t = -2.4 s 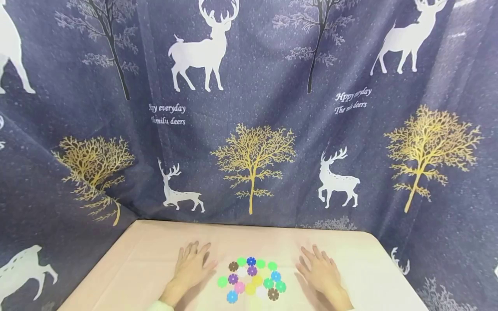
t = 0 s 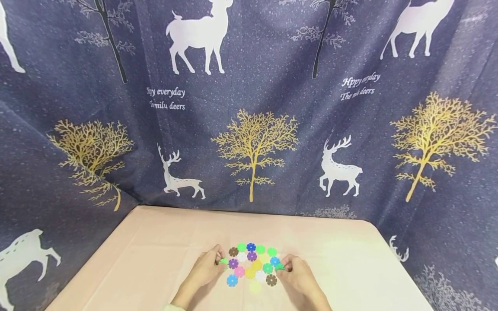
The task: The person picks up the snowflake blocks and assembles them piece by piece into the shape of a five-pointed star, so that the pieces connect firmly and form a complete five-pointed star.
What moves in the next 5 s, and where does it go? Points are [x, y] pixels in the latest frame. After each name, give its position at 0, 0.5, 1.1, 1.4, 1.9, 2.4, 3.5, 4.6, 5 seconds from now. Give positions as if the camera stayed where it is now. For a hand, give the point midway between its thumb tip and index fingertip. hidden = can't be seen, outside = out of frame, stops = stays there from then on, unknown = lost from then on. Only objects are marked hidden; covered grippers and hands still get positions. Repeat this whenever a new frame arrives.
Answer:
light green snowflake block: [224, 261] [228, 261] [238, 260] [243, 262] [250, 262] stops
dark green snowflake block: [280, 267] [277, 265] [272, 260] [265, 258] [261, 260] [260, 261] [258, 262] [258, 260] [255, 258]
left hand: [224, 264] [228, 266] [236, 261] [241, 262] [249, 261] stops
right hand: [280, 273] [276, 271] [272, 267] [266, 265] [262, 264] [263, 262] [258, 263] [264, 272] [269, 279]

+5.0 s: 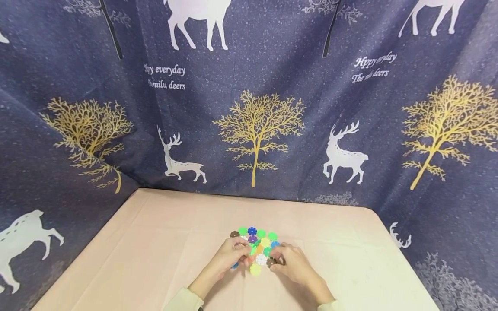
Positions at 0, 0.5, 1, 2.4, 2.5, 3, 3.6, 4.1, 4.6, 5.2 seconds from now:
light green snowflake block: [253, 251] [253, 251] [257, 252] [263, 253] [263, 253] [262, 250] [263, 239] [282, 224] [291, 227] [292, 230]
dark green snowflake block: [257, 244] [257, 244] [260, 245] [265, 247] [265, 246] [264, 244] [269, 235] [289, 221] [296, 224] [297, 228]
brown snowflake block: [271, 263] [272, 264] [270, 263] [271, 249] [271, 249] [269, 245] [273, 237] [292, 224] [300, 225] [302, 228]
left hand: [250, 249] [250, 249] [253, 250] [260, 252] [260, 252] [258, 250] [256, 248] [247, 250] [236, 256] [235, 265]
right hand: [270, 265] [271, 268] [269, 267] [266, 253] [266, 253] [264, 250] [270, 242] [288, 228] [297, 229] [298, 230]

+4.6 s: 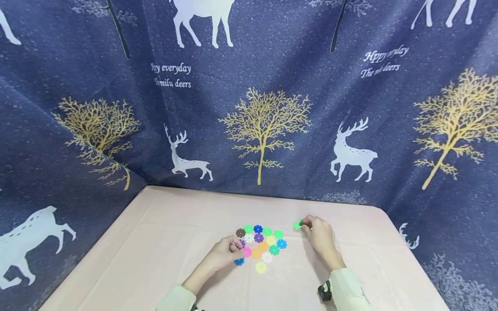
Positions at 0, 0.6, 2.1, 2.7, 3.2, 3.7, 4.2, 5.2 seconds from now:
light blue snowflake block: [240, 261] [240, 259] [249, 262] [252, 259] [255, 255] [256, 252] [256, 251] [259, 249]
light blue snowflake block: [282, 244] [282, 244] [281, 242] [280, 245] [272, 244] [267, 248] [264, 249] [263, 246]
left hand: [241, 254] [240, 263] [248, 266] [251, 262] [254, 255] [254, 254] [255, 252] [257, 247]
right hand: [303, 227] [304, 229] [280, 244] [280, 246] [273, 245] [267, 251] [267, 252] [263, 248]

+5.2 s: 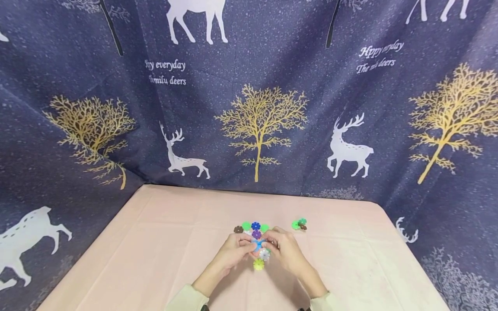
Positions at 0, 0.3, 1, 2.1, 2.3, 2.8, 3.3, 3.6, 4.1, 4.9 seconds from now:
right hand: [261, 245] [260, 247] [268, 247] [270, 253] [270, 254] [270, 258] [267, 255] [265, 254] [265, 254] [269, 250]

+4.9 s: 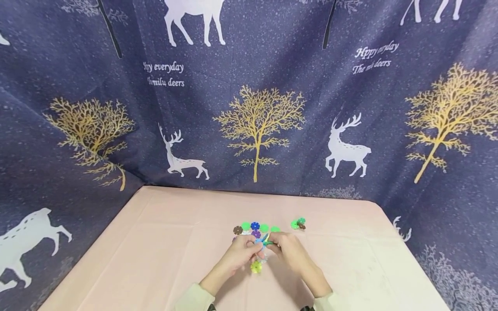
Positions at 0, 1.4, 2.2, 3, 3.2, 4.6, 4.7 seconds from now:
light blue snowflake block: [259, 244] [289, 233] [295, 239] hidden hidden [295, 238] [295, 238]
light blue snowflake block: [263, 239] [295, 233] [300, 235] stops
dark green snowflake block: [267, 243] [298, 235] [303, 238] stops
brown snowflake block: [237, 230] hidden [236, 230] [234, 233] [236, 234] [247, 239] [248, 240]
left hand: [261, 248] [245, 240] [239, 232] [237, 237] [239, 238] [248, 243] [249, 245]
right hand: [268, 249] [298, 237] [304, 242] [282, 244] [274, 247] [260, 259] [260, 258]

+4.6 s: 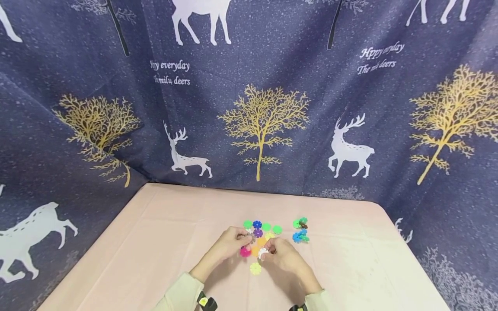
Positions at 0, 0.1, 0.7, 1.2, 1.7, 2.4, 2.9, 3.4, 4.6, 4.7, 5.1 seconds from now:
brown snowflake block: [250, 237] [250, 238] [255, 242] [257, 243] [260, 246] [259, 246] [255, 245] [254, 245] [259, 245] stops
white snowflake block: [263, 253] [263, 251] [263, 244] [264, 241] [264, 243] [263, 243] [259, 240] [258, 241] [263, 238] stops
left hand: [251, 241] [251, 243] [253, 246] [256, 246] [260, 247] [257, 249] [253, 249] [254, 251] [258, 248] stops
right hand: [262, 257] [262, 255] [261, 248] [264, 246] [265, 248] [262, 247] [267, 240] [269, 238] [274, 244] stops

